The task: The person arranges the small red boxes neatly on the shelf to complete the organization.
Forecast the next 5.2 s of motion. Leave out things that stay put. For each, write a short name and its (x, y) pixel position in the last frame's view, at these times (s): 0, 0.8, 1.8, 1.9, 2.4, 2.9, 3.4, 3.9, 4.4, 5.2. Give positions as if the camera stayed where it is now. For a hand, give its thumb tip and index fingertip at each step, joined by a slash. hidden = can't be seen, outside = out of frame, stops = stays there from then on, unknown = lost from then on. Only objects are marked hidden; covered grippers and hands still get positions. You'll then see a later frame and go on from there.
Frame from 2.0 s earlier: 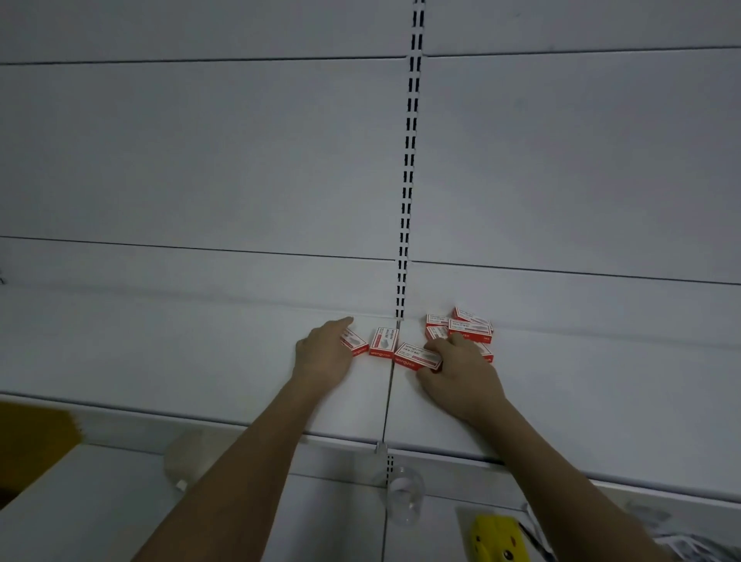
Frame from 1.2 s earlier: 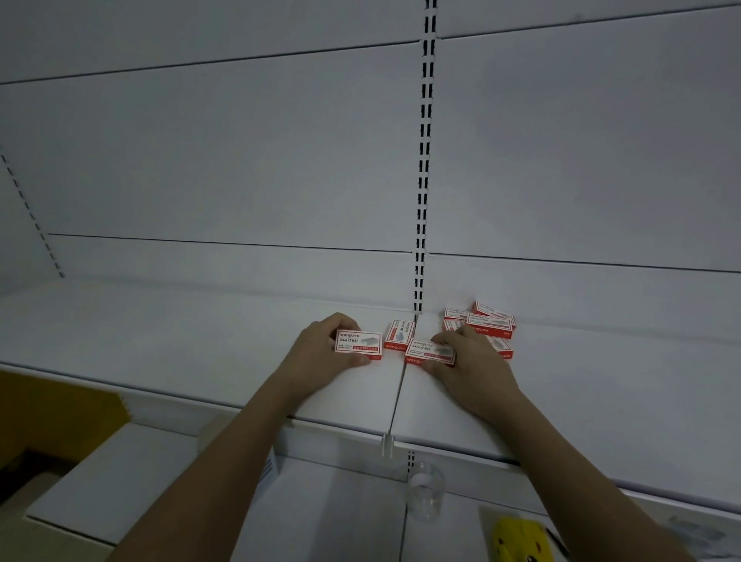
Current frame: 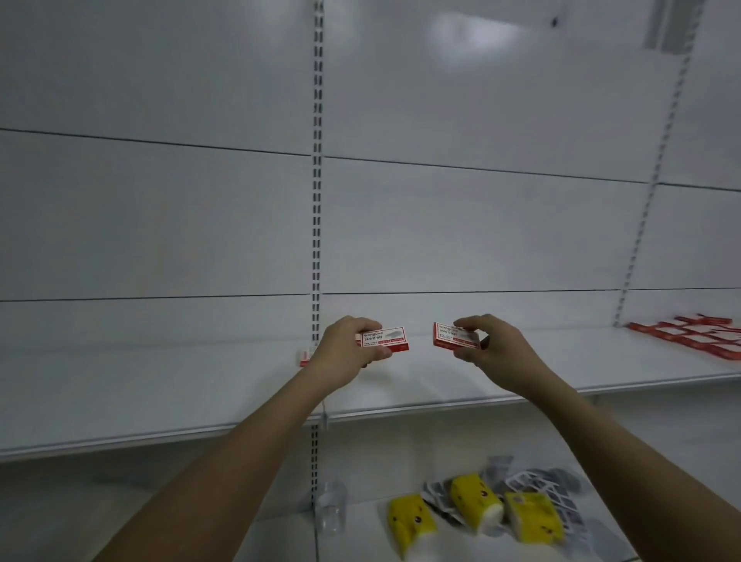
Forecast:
red and white staple box: (384, 340) outside outside outside outside outside (721, 322) outside hidden hidden
red and white staple box: (455, 337) outside outside outside outside outside outside outside outside hidden
left hand: (388, 353)/(381, 326) outside outside outside outside outside (725, 325)/(707, 318) outside/(724, 309) outside outside/(697, 380)
right hand: (457, 352)/(455, 324) outside outside outside outside outside outside outside outside (728, 344)/(691, 348)

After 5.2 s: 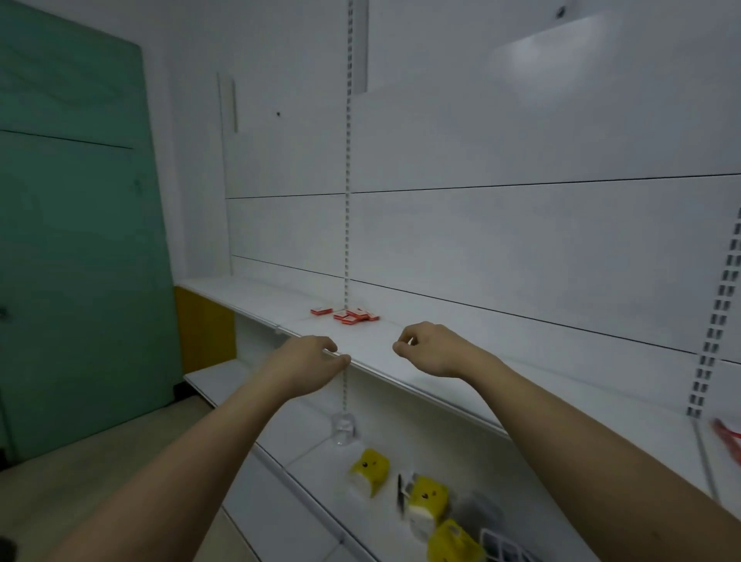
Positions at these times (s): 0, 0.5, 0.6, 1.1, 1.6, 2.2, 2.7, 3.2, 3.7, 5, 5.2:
red and white staple box: (321, 312) (321, 312) (321, 312) (321, 312) (323, 311) (330, 317) (326, 316) (320, 303) (333, 301) outside outside
red and white staple box: (358, 314) (358, 314) (358, 314) (358, 314) (357, 312) (356, 315) (358, 315) (357, 304) (350, 311) outside outside
left hand: (349, 354)/(336, 348) (324, 333)/(316, 328) (326, 329)/(320, 324) (312, 313)/(311, 306) (310, 306)/(321, 299) (323, 316)/(332, 307) (323, 318)/(328, 310) (314, 309)/(318, 298) (320, 302)/(329, 294) outside outside
right hand: (395, 342)/(399, 347) (347, 330)/(352, 334) (347, 325)/(351, 329) (349, 314)/(357, 313) (348, 311)/(359, 308) (349, 315)/(357, 307) (353, 316)/(358, 306) (351, 308)/(358, 299) (341, 314)/(351, 303) outside outside

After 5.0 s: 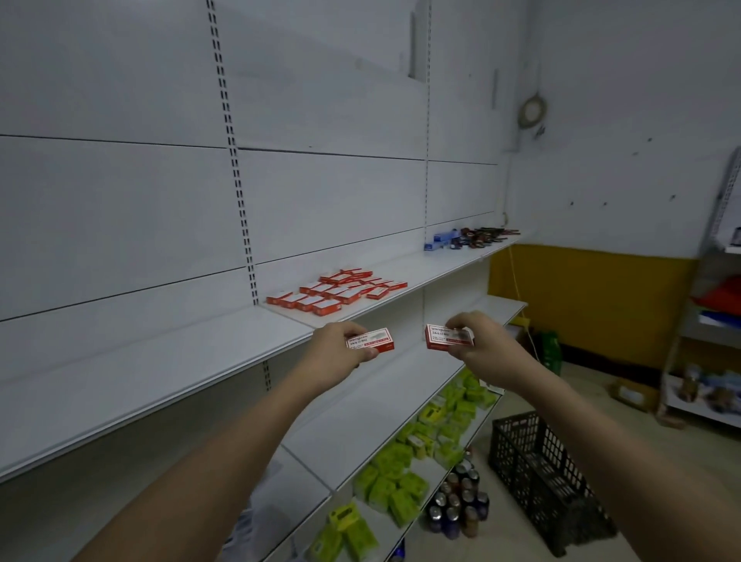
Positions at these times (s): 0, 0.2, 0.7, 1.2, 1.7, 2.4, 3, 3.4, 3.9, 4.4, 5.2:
red and white staple box: (370, 341) (383, 318) (381, 280) (357, 265) (355, 277) hidden hidden hidden hidden hidden hidden
red and white staple box: (448, 337) (446, 317) (432, 278) (401, 260) (375, 268) hidden hidden hidden hidden hidden hidden
left hand: (375, 351)/(369, 333) (389, 324)/(382, 310) (387, 284)/(377, 272) (363, 267)/(353, 260) (357, 279)/(351, 274) (343, 272)/(322, 275) (190, 395)/(127, 420) outside outside outside outside
right hand: (450, 345)/(445, 325) (446, 323)/(442, 306) (433, 286)/(429, 275) (399, 263)/(399, 256) (373, 271)/(374, 267) (355, 264)/(349, 267) (206, 369)/(199, 378) outside outside outside outside

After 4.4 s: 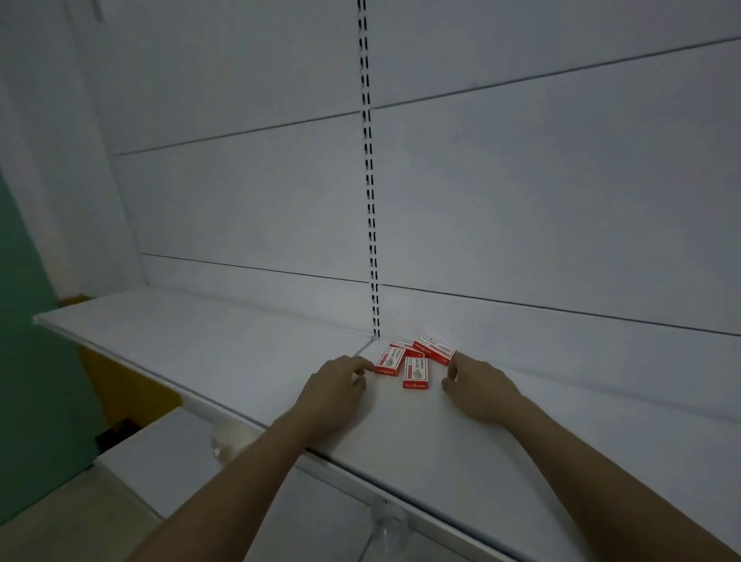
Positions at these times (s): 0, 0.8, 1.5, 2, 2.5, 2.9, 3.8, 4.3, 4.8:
red and white staple box: (390, 360) (392, 369) (383, 345) (397, 343) (442, 353) outside hidden hidden hidden
red and white staple box: (416, 372) (432, 372) (440, 353) (448, 351) (543, 368) hidden hidden hidden hidden
left hand: (359, 375)/(374, 368) (387, 371)/(399, 345) (392, 364)/(391, 338) (397, 361)/(401, 336) (441, 377)/(448, 342) outside unknown
right hand: (445, 377)/(452, 380) (427, 379)/(427, 359) (432, 359)/(425, 331) (446, 358)/(432, 336) (534, 387)/(551, 350) unknown

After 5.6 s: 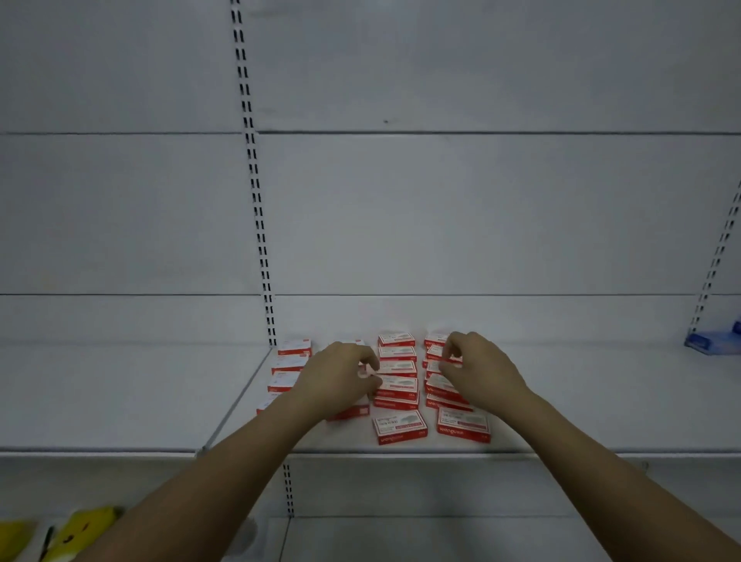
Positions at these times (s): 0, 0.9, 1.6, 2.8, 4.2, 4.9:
left hand: (384, 375)/(380, 363) outside outside outside outside outside
right hand: (437, 358)/(443, 356) outside outside outside outside outside

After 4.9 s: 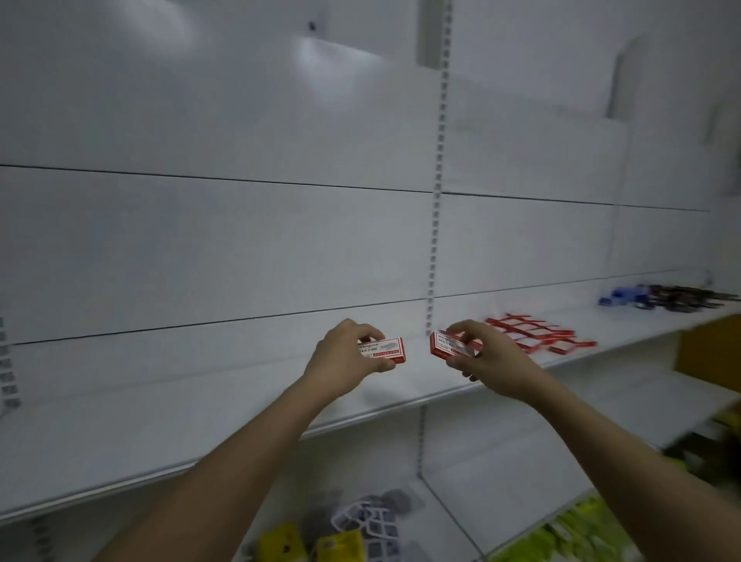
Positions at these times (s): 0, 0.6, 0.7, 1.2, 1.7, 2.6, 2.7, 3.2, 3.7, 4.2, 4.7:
red and white staple box: (383, 350) (580, 359) (585, 354) (570, 334) (561, 342) stops
red and white staple box: (452, 346) (646, 375) (647, 373) (627, 346) (577, 337) (568, 341) (568, 341) hidden hidden hidden hidden
small red box with white top: hidden (449, 332) (449, 332) (449, 332) (449, 332) (449, 332) (449, 332) (452, 331) (449, 332) (462, 325) (462, 323)
small red box with white top: hidden hidden hidden (480, 326) (480, 326) (480, 326) (480, 326) (477, 326) (465, 327) (474, 323) (472, 322)
left hand: (395, 363)/(386, 339) (601, 367)/(582, 346) (603, 364)/(585, 343) (584, 339)/(573, 324) (575, 342)/(564, 334) (473, 323)/(476, 318) (464, 322)/(466, 316) (454, 329)/(456, 327) (450, 328)/(449, 326) (465, 323)/(466, 320) (467, 336)/(464, 331)
right hand: (449, 359)/(448, 333) (649, 384)/(650, 366) (650, 381)/(651, 365) (632, 348)/(630, 336) (587, 337)/(585, 330) (524, 308)/(518, 309) (512, 311)/(505, 312) (484, 324)/(472, 320) (470, 326)/(461, 322) (488, 316)/(479, 317) (487, 332)/(474, 326)

